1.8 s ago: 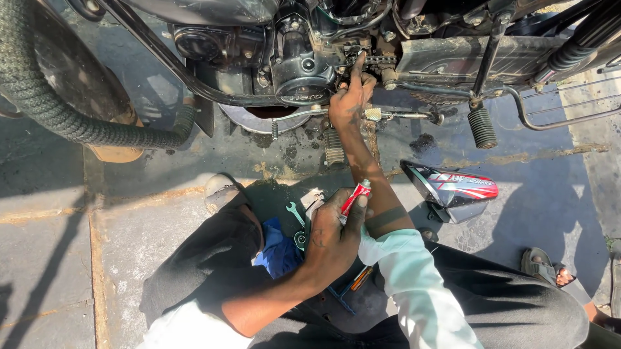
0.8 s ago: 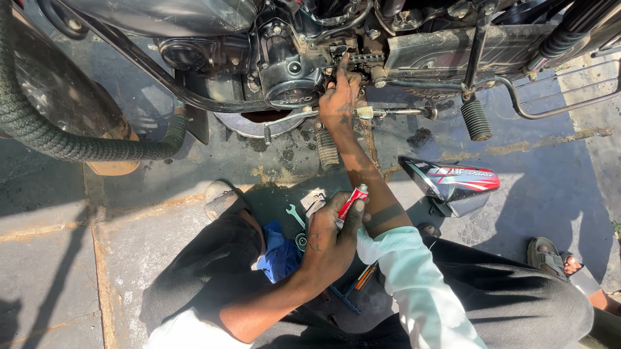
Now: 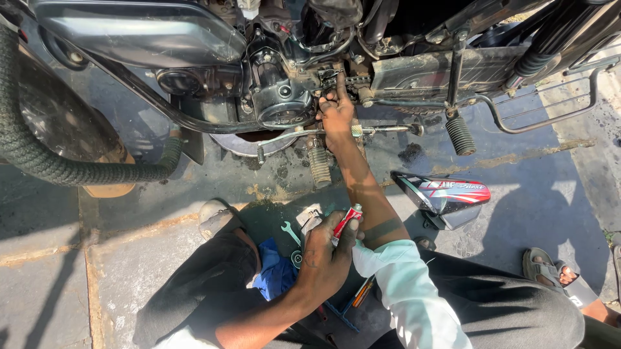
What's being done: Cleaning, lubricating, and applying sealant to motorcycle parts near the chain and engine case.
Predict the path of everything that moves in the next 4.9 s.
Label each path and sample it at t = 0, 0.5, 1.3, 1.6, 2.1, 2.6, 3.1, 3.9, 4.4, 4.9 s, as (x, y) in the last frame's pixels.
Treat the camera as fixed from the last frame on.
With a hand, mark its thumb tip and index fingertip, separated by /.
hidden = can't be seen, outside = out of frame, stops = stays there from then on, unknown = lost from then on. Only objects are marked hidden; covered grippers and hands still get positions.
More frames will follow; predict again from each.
red and white sealant tube: (346, 221) (348, 220) (350, 223) (351, 226) stops
left hand: (357, 221)/(361, 222) (358, 220)/(362, 220) (361, 224)/(363, 224) (360, 226)/(364, 227) (362, 229)/(365, 229) (362, 230)/(366, 229) (362, 232)/(366, 231) (362, 233)/(365, 238) stops
right hand: (320, 102)/(340, 74) (318, 100)/(337, 75) (330, 93)/(336, 72) (334, 90)/(337, 74) (318, 104)/(333, 84) (315, 104)/(334, 79) (312, 99)/(336, 78) (311, 96)/(332, 71) (312, 99)/(341, 68) (313, 103)/(343, 72)

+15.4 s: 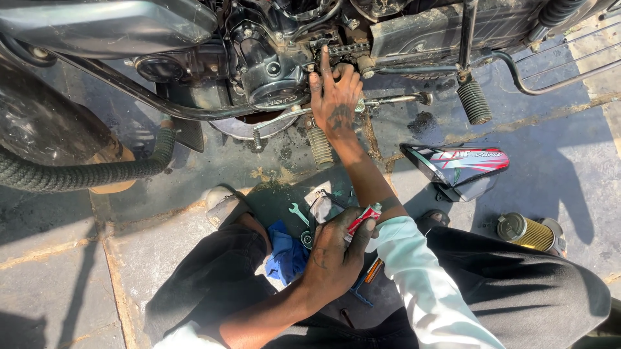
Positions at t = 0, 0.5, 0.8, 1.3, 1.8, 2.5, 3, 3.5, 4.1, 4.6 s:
red and white sealant tube: (363, 218) (363, 218) (363, 218) (362, 217) (363, 218) (363, 217) (363, 219) (356, 202) (361, 197) (348, 208)
blue cloth rag: (285, 257) (285, 257) (285, 257) (285, 257) (285, 257) (285, 257) (285, 257) (285, 257) (285, 257) (281, 243)
left hand: (372, 223)/(375, 221) (372, 223)/(376, 217) (373, 223)/(376, 218) (373, 222)/(376, 220) (372, 222)/(376, 219) (373, 222)/(377, 215) (373, 222)/(377, 217) (366, 207)/(364, 207) (368, 199)/(365, 197) (354, 212)/(349, 211)
right hand: (313, 77)/(324, 49) (311, 76)/(321, 51) (311, 76)/(324, 49) (311, 75)/(324, 50) (312, 74)/(328, 49) (310, 79)/(322, 54) (314, 86)/(322, 63) (381, 186)/(379, 188) (312, 241)/(306, 230) (287, 254)/(281, 246)

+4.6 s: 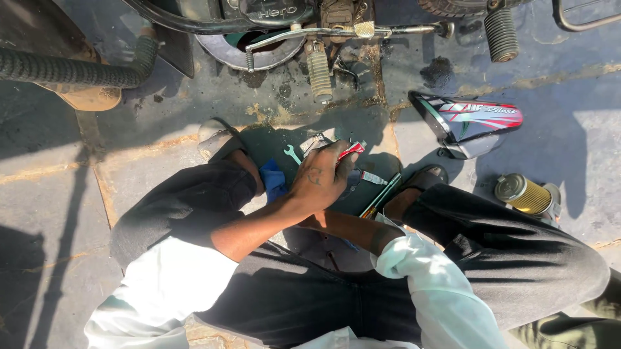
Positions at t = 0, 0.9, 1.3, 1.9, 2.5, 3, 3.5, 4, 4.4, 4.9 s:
red and white sealant tube: (349, 151) (349, 146) (346, 150) (335, 140) (335, 154) (331, 154) (351, 173) (356, 182) stops
small white tube cap: (324, 103) (324, 103) (324, 103) (324, 103) hidden hidden (398, 167) (390, 182) (393, 177) (378, 181)
blue cloth rag: (274, 181) (274, 210) (295, 225) stops
left hand: (355, 155)/(350, 155) (351, 152)/(349, 148) (351, 156)/(351, 151) (337, 145)/(337, 136) (334, 157)/(338, 149) (331, 162)/(334, 154) (355, 177)/(355, 174) (366, 188)/(375, 180) (365, 187)/(371, 179) (362, 188)/(365, 179)
right hand: (285, 202)/(280, 194) (293, 219)/(296, 209) (345, 180)/(349, 180) (334, 134)/(334, 131) (326, 119)/(324, 109) (355, 131)/(355, 128) (397, 176)/(391, 161) (393, 187)/(390, 173) (394, 184)/(391, 168) (380, 189)/(379, 177)

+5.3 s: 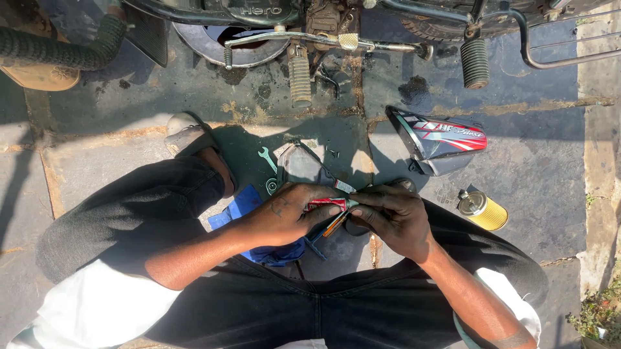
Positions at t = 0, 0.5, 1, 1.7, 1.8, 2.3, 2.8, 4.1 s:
red and white sealant tube: (329, 204) (328, 207) (327, 208) (332, 216) (331, 213) (330, 212) (341, 209) (376, 142)
small white tube cap: (352, 204) (350, 208) (349, 210) (362, 221) (358, 217) (359, 218) hidden (387, 139)
blue cloth rag: (260, 238) (260, 238) (260, 238) (260, 238) (260, 238) (260, 238) (260, 238) (313, 243)
left hand: (340, 212)/(345, 202) (335, 215)/(337, 212) (338, 215)/(339, 208) (346, 224)/(336, 227) (343, 226)/(339, 224) (344, 222)/(333, 229) (323, 215)/(333, 201) (306, 212)/(305, 219)
right hand: (356, 212)/(352, 197) (356, 202)/(351, 216) (353, 208)/(353, 221) (356, 227)/(363, 209) (350, 226)/(361, 212) (354, 224)/(357, 212) (349, 197)/(358, 225) (316, 237)/(319, 217)

